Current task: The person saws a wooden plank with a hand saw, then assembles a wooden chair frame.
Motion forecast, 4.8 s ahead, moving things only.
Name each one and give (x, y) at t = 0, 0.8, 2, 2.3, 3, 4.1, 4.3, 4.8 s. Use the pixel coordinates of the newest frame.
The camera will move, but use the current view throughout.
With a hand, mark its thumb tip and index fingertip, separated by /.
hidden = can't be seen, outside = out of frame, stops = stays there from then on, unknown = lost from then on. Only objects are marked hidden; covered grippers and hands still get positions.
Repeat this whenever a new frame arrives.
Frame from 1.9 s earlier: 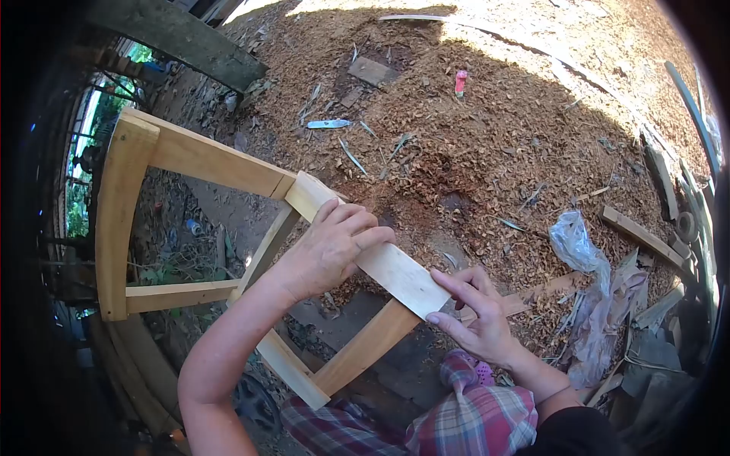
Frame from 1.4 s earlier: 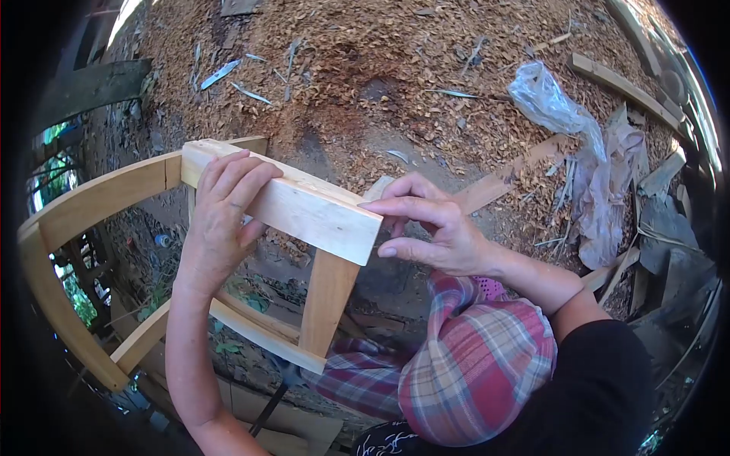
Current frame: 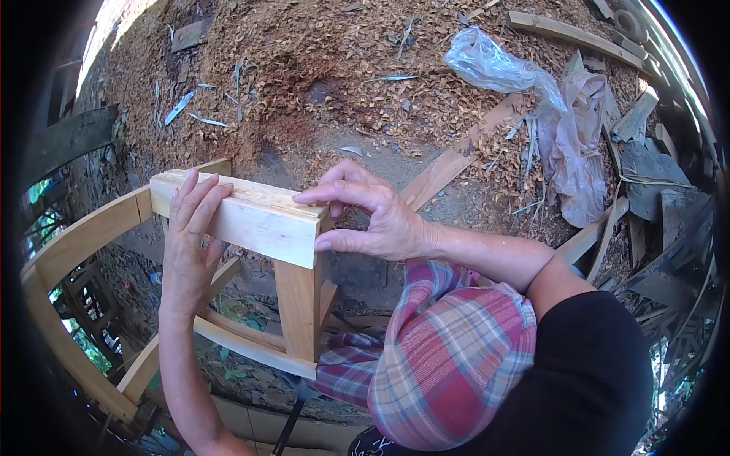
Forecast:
pale wooden seat plank: (237, 221) (239, 223) (238, 223) (239, 221) (230, 214) (216, 208) stops
left hand: (212, 239)/(226, 187) (209, 236)/(225, 185) (212, 239)/(220, 195) (213, 236)/(222, 191) (212, 233)/(220, 194) (194, 353)/(176, 345) (243, 362)/(241, 351) (261, 344)/(249, 335)
right hand: (321, 252)/(300, 207) (316, 259)/(292, 209) (331, 252)/(307, 208) (320, 246)/(300, 209) (315, 234)/(294, 206) (378, 228)/(385, 227) (363, 327)/(363, 325) (250, 346)/(252, 326)

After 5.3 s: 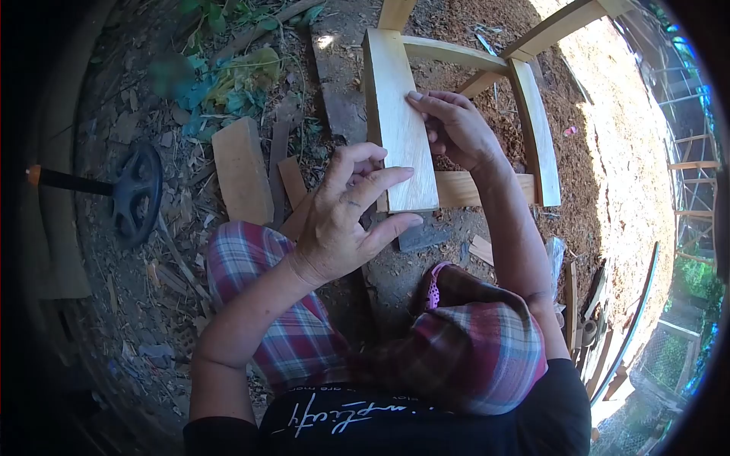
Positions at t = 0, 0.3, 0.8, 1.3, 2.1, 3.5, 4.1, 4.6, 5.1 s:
pale wooden seat plank: (401, 120) (414, 119) (420, 127) (393, 119) stops
left hand: (410, 221)/(409, 171) (409, 222)/(404, 168) (391, 205)/(372, 149) (395, 221)/(374, 164) (388, 219)/(369, 167) (597, 402)/(579, 378) (586, 405)/(581, 376) (581, 378)/(580, 365) (456, 276)/(455, 269)
right hand: (412, 94)/(412, 109) (425, 102)/(424, 118) (434, 115)/(431, 129) (407, 109)/(404, 117) (401, 110)/(404, 121) (432, 339)/(422, 338) (458, 337)/(448, 337) (451, 305)/(443, 304) (511, 309)/(509, 307)

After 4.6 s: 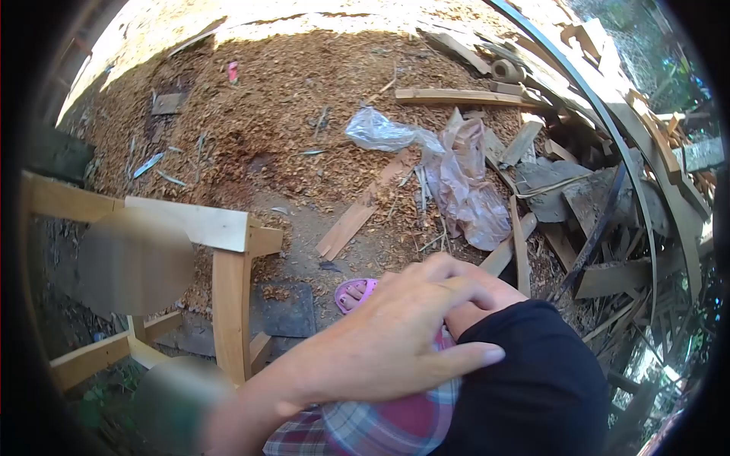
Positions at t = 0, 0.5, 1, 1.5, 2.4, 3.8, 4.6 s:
short grey weathered board: (521, 142) (521, 142) (521, 142) (523, 139) (500, 128) stops
long tan wooden plank: hidden hidden (560, 150) (560, 150) (562, 148) (575, 168) (523, 141)
left hand: (485, 356)/(485, 302) (337, 315)/(334, 304) (337, 349)/(328, 339) (306, 317)/(266, 295) (309, 313)/(271, 293) (294, 318)/(262, 294) (299, 310)/(265, 289)
right hand: (362, 334)/(361, 337) (413, 227)/(411, 226) (365, 278)/(362, 272) (521, 157)/(525, 155) (541, 152)/(546, 140) (542, 165)/(539, 161) (433, 120)/(436, 116)

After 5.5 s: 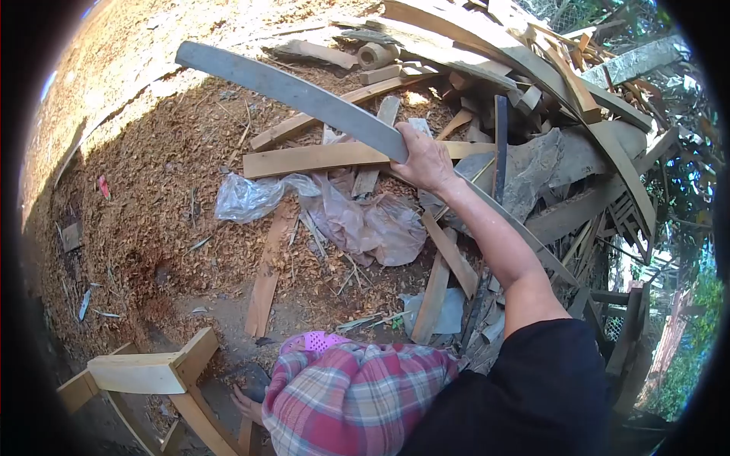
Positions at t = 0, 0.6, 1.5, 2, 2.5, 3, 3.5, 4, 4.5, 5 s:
long tan wooden plank: (365, 154) (365, 154) (347, 155) (305, 155) (195, 182) stops
long grey curved wood strip: (399, 145) (493, 97) (374, 61) stops
thick tan wooden block: hidden hidden hidden hidden hidden hidden outside outside outside (177, 413)
dark weathered wood chunk: (314, 55) (314, 55) (314, 55) (314, 55) (314, 55) (309, 50) (180, 149) (170, 273) (177, 265) (185, 255)
right hand: (396, 160)/(401, 130) (447, 70)/(466, 40) (366, 168)/(361, 138) (307, 175)/(300, 140) (287, 77)/(295, 53) (319, 65)/(326, 41) (209, 153)/(203, 124) (207, 255)/(176, 241) (206, 256)/(176, 242) (201, 265)/(174, 247)

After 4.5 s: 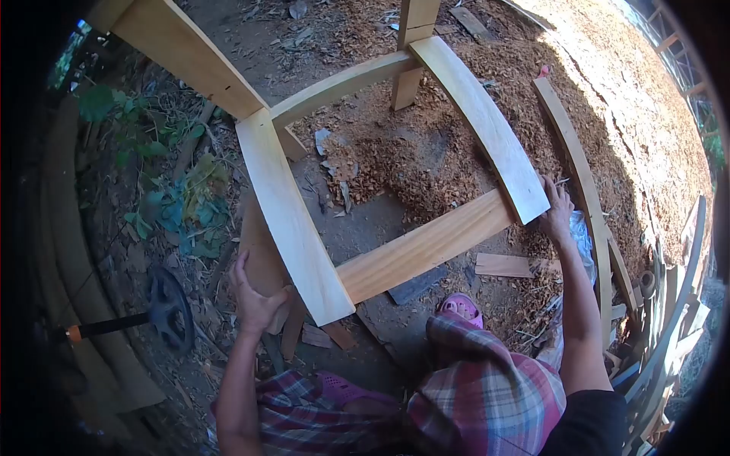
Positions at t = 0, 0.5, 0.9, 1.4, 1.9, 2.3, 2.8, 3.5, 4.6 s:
thick tan wooden block: (262, 251) (372, 167) (400, 130) (397, 129) (394, 120) (394, 122) (393, 127) (427, 129) (427, 129)
dark weathered wood chunk: (515, 171) (532, 183) (518, 172) (502, 158) (499, 155) (484, 158) (461, 163) (435, 175) (420, 110)
left hand: (285, 288)/(245, 252) (360, 215)/(348, 157) (381, 187)/(365, 130) (354, 146)/(350, 136) (352, 130)/(347, 129) (347, 126)/(349, 135) (342, 137)/(334, 130) (371, 198)/(348, 151) (398, 131)/(390, 101)
right hand: (535, 206)/(547, 176) (534, 204)/(547, 176) (536, 206)/(550, 173) (541, 208)/(550, 175) (538, 217)/(544, 192) (552, 213)/(558, 187) (506, 176)/(499, 157) (510, 180)/(505, 150) (466, 116)/(455, 78)

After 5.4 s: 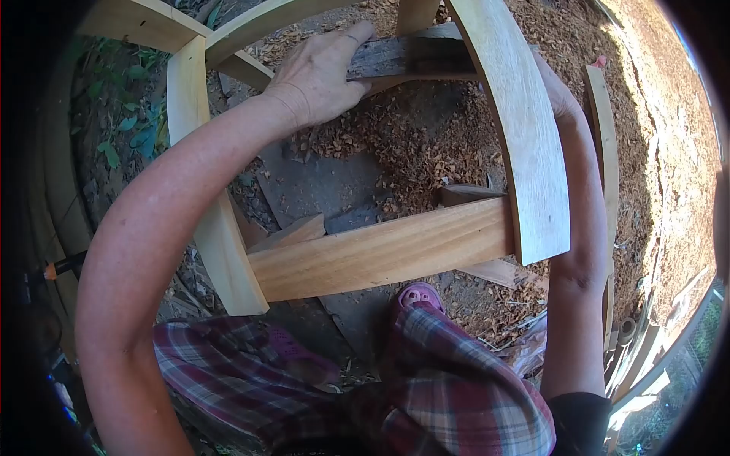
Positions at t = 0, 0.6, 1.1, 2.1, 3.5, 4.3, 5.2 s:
dark weathered wood chunk: (422, 57) (466, 69) (409, 26) (446, 28) (222, 115) (222, 115) hidden
left hand: (358, 78)/(363, 35) (421, 67)/(404, 49) (362, 30)/(372, 40) (432, 50)/(410, 20) (249, 294)/(244, 280) (221, 388)/(223, 375) unknown
right hand: (478, 83)/(483, 25) (528, 100)/(510, 99) (553, 123)/(486, 138) (531, 114)/(480, 118) (454, 333)/(457, 334) (374, 385)/(392, 390) outside

